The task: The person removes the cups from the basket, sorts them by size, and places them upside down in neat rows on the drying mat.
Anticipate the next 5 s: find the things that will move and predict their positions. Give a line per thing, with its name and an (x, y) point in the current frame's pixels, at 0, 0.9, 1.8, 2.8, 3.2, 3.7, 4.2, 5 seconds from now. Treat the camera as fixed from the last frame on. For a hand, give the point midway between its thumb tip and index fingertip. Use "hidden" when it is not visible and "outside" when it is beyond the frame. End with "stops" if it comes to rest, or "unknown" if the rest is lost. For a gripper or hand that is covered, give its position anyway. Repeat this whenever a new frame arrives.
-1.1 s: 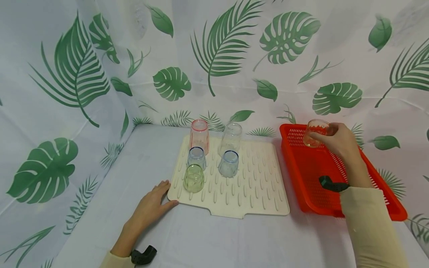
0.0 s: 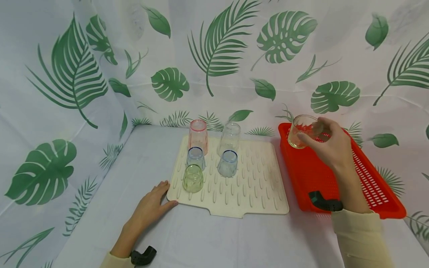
pale green glass cup: (302, 132) (281, 150) (265, 164) (259, 167) (256, 168) (246, 175) (239, 180) (234, 184)
right hand: (316, 125) (290, 148) (275, 162) (269, 165) (265, 167) (255, 174) (248, 180) (241, 186)

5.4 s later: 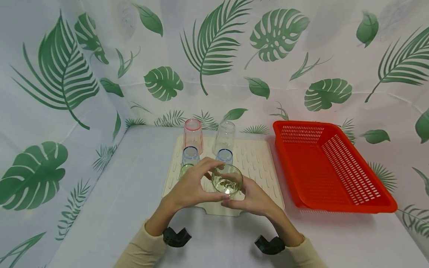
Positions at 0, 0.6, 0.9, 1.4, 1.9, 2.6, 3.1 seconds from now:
pale green glass cup: (227, 181) (228, 184) (229, 187) (231, 190) (233, 186) (232, 180) hidden
left hand: (233, 180) (223, 188) (229, 195) (237, 204) (220, 188) (181, 184) unknown
right hand: (228, 188) (241, 181) (241, 182) (235, 186) (238, 180) (237, 174) unknown

